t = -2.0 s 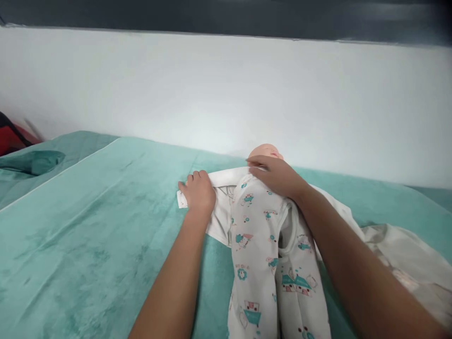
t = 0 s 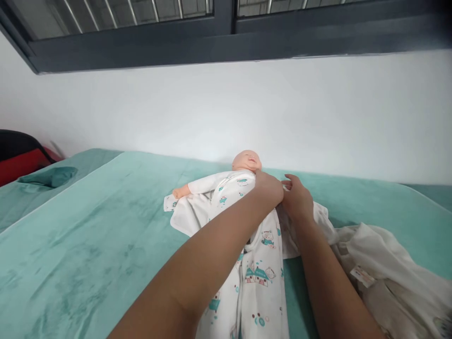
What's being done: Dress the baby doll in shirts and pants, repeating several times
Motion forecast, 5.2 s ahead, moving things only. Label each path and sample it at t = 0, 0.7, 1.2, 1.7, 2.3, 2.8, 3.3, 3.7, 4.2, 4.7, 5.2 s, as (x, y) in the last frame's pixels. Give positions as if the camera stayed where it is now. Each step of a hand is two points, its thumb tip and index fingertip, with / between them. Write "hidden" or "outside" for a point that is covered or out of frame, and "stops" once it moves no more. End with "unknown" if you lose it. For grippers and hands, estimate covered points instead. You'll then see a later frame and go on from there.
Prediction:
baby doll: (239, 190) (219, 183) (228, 198) stops
white pants with teal train print: (251, 268) (251, 268) (251, 268) (229, 270) (229, 276) (232, 276) (234, 279) (232, 281) (232, 285) (227, 313) (234, 283)
plain white baby shirt: (288, 231) (283, 234) (279, 238) stops
left hand: (274, 199)/(274, 195) (245, 180)/(248, 176) (222, 181)/(223, 176) (225, 191)/(217, 185) (219, 187)/(218, 194) (219, 189)/(216, 206) (219, 189)/(214, 208) (217, 188)/(213, 207) (204, 222)/(201, 238) (204, 301)/(195, 260) (201, 259)/(199, 266)

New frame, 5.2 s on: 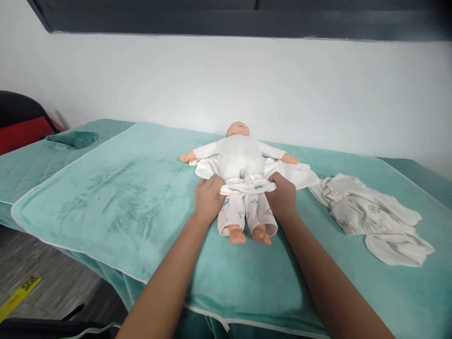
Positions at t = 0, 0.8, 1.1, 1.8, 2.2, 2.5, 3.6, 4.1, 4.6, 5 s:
baby doll: (241, 163) (241, 163) (241, 163) (241, 163) (241, 163) (239, 161) (232, 154) (168, 150) stops
white pants with teal train print: (247, 202) (242, 209) (244, 211) (248, 291) outside hidden (209, 232) (209, 232) (209, 232) (217, 248)
plain white baby shirt: (277, 170) (277, 170) (277, 170) (277, 170) (277, 170) (277, 170) (277, 170) (277, 170) (244, 177) (276, 224)
left hand: (223, 188)/(222, 193) (248, 257)/(229, 201) (247, 243)/(233, 204) unknown
right hand: (263, 186)/(268, 189) (252, 259)/(268, 195) (256, 241)/(267, 205) outside unknown

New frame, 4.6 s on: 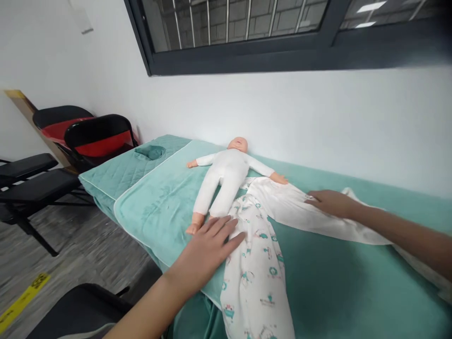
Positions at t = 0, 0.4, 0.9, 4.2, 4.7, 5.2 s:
white pants with teal train print: (256, 264) (273, 283) (358, 286) hidden hidden hidden
plain white baby shirt: (304, 209) (390, 300) outside hidden hidden hidden
cream pants with faint print: (424, 264) (424, 264) (424, 264) outside outside outside
left hand: (225, 246)/(246, 235) (301, 264)/(309, 258) (451, 328)/(397, 244) (321, 267)/(331, 270) (322, 265)/(328, 266) (322, 266)/(330, 269)
right hand: (304, 201)/(313, 204) outside/(328, 338) (417, 283)/(368, 256) unknown

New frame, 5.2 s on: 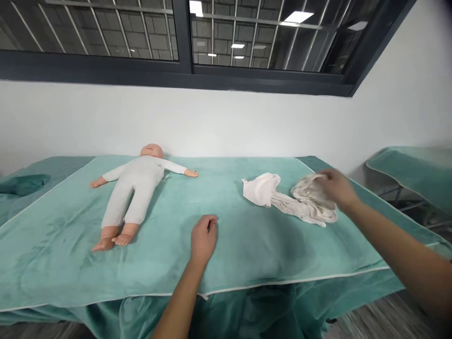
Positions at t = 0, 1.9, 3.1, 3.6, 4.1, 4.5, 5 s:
cream pants with faint print: (314, 193) (305, 207) stops
cream wrap shirt with faint print: (272, 195) (226, 212) (223, 228) (217, 233) (211, 202) (199, 212) (213, 219)
left hand: (212, 222)/(218, 222) (166, 226)/(164, 231) (202, 208)/(207, 206) (200, 186)/(194, 189) (163, 183)/(168, 179) (189, 189)/(176, 197) (207, 178)/(199, 182)

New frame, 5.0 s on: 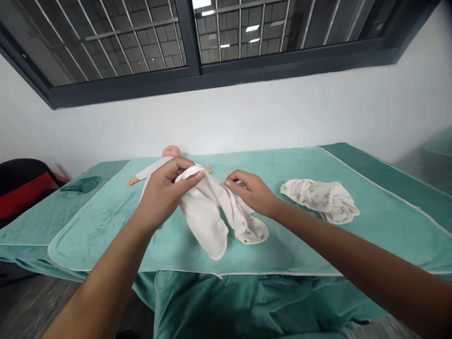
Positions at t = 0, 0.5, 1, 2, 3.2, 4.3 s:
cream wrap shirt with faint print: (219, 209) (211, 207) (219, 188) (231, 193) stops
left hand: (204, 173)/(199, 177) (174, 183)/(184, 177) (169, 176)/(170, 170) (214, 181)/(214, 174) (225, 184)/(218, 178) (222, 200)/(216, 191)
right hand: (223, 186)/(224, 189) (238, 181)/(235, 180) (273, 168)/(276, 165) (236, 184)/(238, 176) (237, 181)/(243, 174) (256, 203)/(252, 196)

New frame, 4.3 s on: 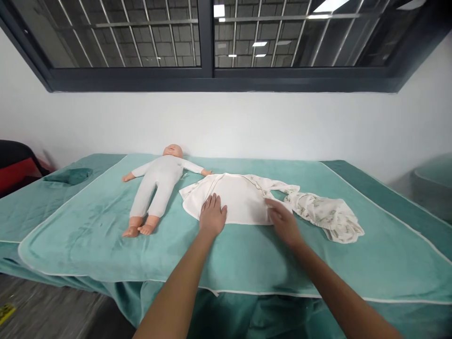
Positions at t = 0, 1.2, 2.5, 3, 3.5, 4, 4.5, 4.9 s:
baby doll: (162, 175) (162, 175) (126, 165) (154, 160) (247, 185) (241, 182) (231, 179) (233, 176)
cream wrap shirt with faint print: (237, 200) (240, 198) (222, 194) (222, 194) (222, 194) (222, 194) (216, 193) (216, 193)
left hand: (225, 206)/(219, 197) (224, 206)/(220, 198) (161, 219)/(153, 210) (206, 228)/(199, 215) (258, 248)/(247, 228) (219, 207)/(218, 198) (212, 190)/(211, 189) (199, 184)/(200, 187)
right hand: (262, 213)/(257, 205) (286, 193)/(284, 185) (164, 157)/(168, 157) (204, 149)/(210, 142) (250, 164)/(255, 157) (246, 165)/(248, 159) (209, 186)/(207, 181) (210, 181)/(210, 178)

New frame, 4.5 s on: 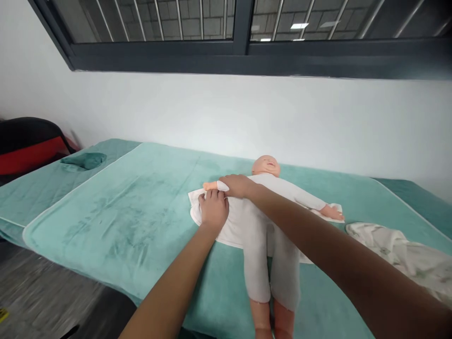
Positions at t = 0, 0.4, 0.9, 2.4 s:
baby doll: (267, 215) (267, 213) (276, 208) (259, 206)
cream wrap shirt with faint print: (234, 218) (235, 219) (244, 219) (344, 243)
left hand: (226, 199)/(225, 196) (211, 190)/(212, 193) (228, 197)/(229, 198) (248, 184)/(242, 186)
right hand: (223, 193)/(222, 187) (226, 190)/(226, 183) (229, 191)/(229, 187) (270, 189)/(275, 185)

